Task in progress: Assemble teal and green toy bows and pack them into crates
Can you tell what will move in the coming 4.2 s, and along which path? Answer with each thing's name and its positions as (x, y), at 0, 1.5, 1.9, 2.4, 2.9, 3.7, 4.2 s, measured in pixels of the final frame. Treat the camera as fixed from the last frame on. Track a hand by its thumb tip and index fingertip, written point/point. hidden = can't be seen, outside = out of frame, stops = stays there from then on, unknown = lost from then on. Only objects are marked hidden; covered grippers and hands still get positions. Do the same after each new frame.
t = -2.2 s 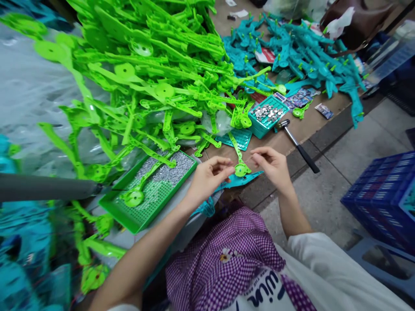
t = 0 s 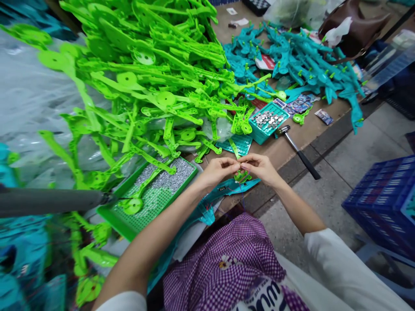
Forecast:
left hand: (244, 166)/(239, 169) (238, 167)/(240, 169) (237, 168)/(238, 169) (238, 170)/(243, 168) (245, 169)/(245, 160) (245, 171)/(246, 164) (245, 171)/(246, 164)
right hand: (241, 166)/(237, 163) (239, 165)/(242, 167) (238, 164)/(241, 167) (243, 155)/(246, 159) (239, 146)/(240, 150) (240, 150)/(243, 152) (239, 151)/(243, 152)

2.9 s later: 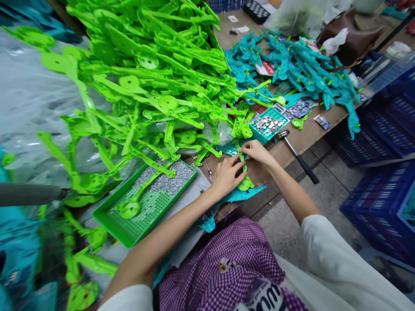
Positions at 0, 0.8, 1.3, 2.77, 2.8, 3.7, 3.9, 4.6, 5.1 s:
green toy bow limb with round disc: (243, 164) (244, 167) (244, 167) (244, 167) (243, 166) (243, 166) (241, 168) (237, 170) (238, 171)
left hand: (245, 173)/(245, 163) (245, 174)/(246, 167) (245, 174)/(246, 167) (243, 173)/(241, 164) (242, 172)/(240, 163) (241, 171)/(247, 168) (239, 174)/(245, 169) (237, 176)/(239, 174) (235, 177)/(233, 163)
right hand: (240, 150)/(240, 154) (240, 154)/(243, 156) (239, 154)/(243, 156) (238, 155)/(243, 155) (237, 155)/(242, 155) (245, 157)/(244, 159) (243, 164)/(241, 164) (238, 165)/(239, 167) (238, 167)/(235, 167)

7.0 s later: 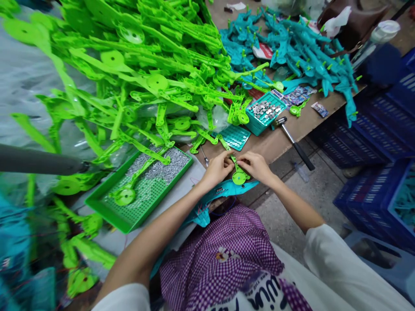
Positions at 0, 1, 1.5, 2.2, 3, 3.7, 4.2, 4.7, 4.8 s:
left hand: (232, 165)/(235, 153) (231, 167)/(231, 157) (231, 166)/(232, 158) (235, 166)/(231, 159) (242, 164)/(235, 154) (244, 162)/(235, 157) (240, 162)/(242, 149) stops
right hand: (237, 161)/(235, 162) (234, 159)/(235, 161) (235, 161)/(236, 163) (234, 163)/(237, 164) (241, 160)/(243, 164) (240, 160)/(243, 162) (241, 160)/(237, 158) stops

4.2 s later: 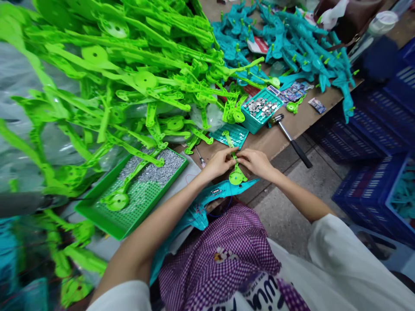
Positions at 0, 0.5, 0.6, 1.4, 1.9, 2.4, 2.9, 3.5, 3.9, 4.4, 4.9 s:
green toy bow limb with round disc: (235, 159) (234, 159) (233, 158) (233, 159) (233, 159) (233, 158) (233, 159) (232, 157) (233, 158) (233, 158) (236, 170)
left hand: (238, 162)/(239, 149) (236, 163)/(236, 152) (236, 162)/(234, 153) (236, 163)/(235, 154) (236, 163)/(236, 155) (238, 163)/(232, 155) (237, 163)/(232, 155) (234, 163)/(229, 152) (232, 162)/(234, 156) stops
right hand: (238, 160)/(234, 158) (237, 160)/(234, 153) (236, 161)/(234, 156) (236, 161)/(235, 158) (236, 161)/(235, 162) (236, 161)/(234, 158) (235, 161)/(235, 159) (237, 163)/(234, 162) (236, 163)/(235, 162) (239, 161)/(232, 159) (217, 132)/(209, 129)

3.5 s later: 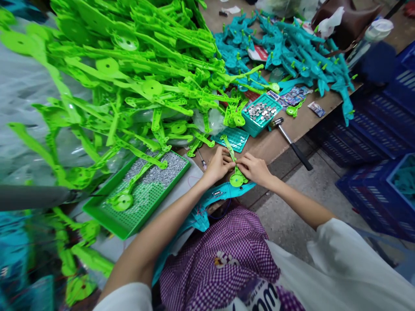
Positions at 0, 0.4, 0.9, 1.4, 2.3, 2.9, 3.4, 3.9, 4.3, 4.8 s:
green toy bow limb with round disc: (233, 160) (234, 160) (234, 160) (237, 173) (234, 162) stops
left hand: (235, 165)/(230, 154) (233, 164)/(235, 159) (234, 164)/(233, 161) (235, 164)/(234, 159) (235, 165)/(232, 161) (232, 167)/(235, 159) (229, 168)/(231, 167) (229, 181)/(234, 176) (228, 179)/(236, 175) (223, 181)/(236, 173)
right hand: (238, 165)/(235, 164) (237, 166)/(236, 165) (240, 163)/(233, 161) (218, 135)/(211, 133) (234, 166)/(237, 161) (232, 167)/(236, 164) (234, 166)/(237, 165) (235, 164)/(236, 164) (234, 164)/(236, 163) (236, 157)/(235, 157)

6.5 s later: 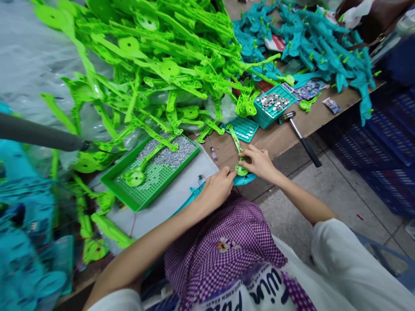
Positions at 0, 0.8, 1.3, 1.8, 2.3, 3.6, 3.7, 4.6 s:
teal toy bow body: (197, 194) (196, 196) (195, 198) (201, 204) (200, 203) (194, 202) (189, 204) (189, 204)
left hand: (230, 180)/(235, 176) (230, 181)/(234, 176) (230, 184)/(235, 185) (228, 180)/(232, 179) (217, 178)/(225, 181) (228, 197)/(234, 185) (233, 180)/(237, 170) (236, 168)/(239, 153)
right hand: (239, 162)/(238, 158) (239, 166)/(239, 158) (240, 165)/(239, 157) (233, 180)/(233, 179) (232, 178)/(234, 179) (238, 132)/(230, 132) (241, 144)/(238, 145) (237, 150)/(234, 142)

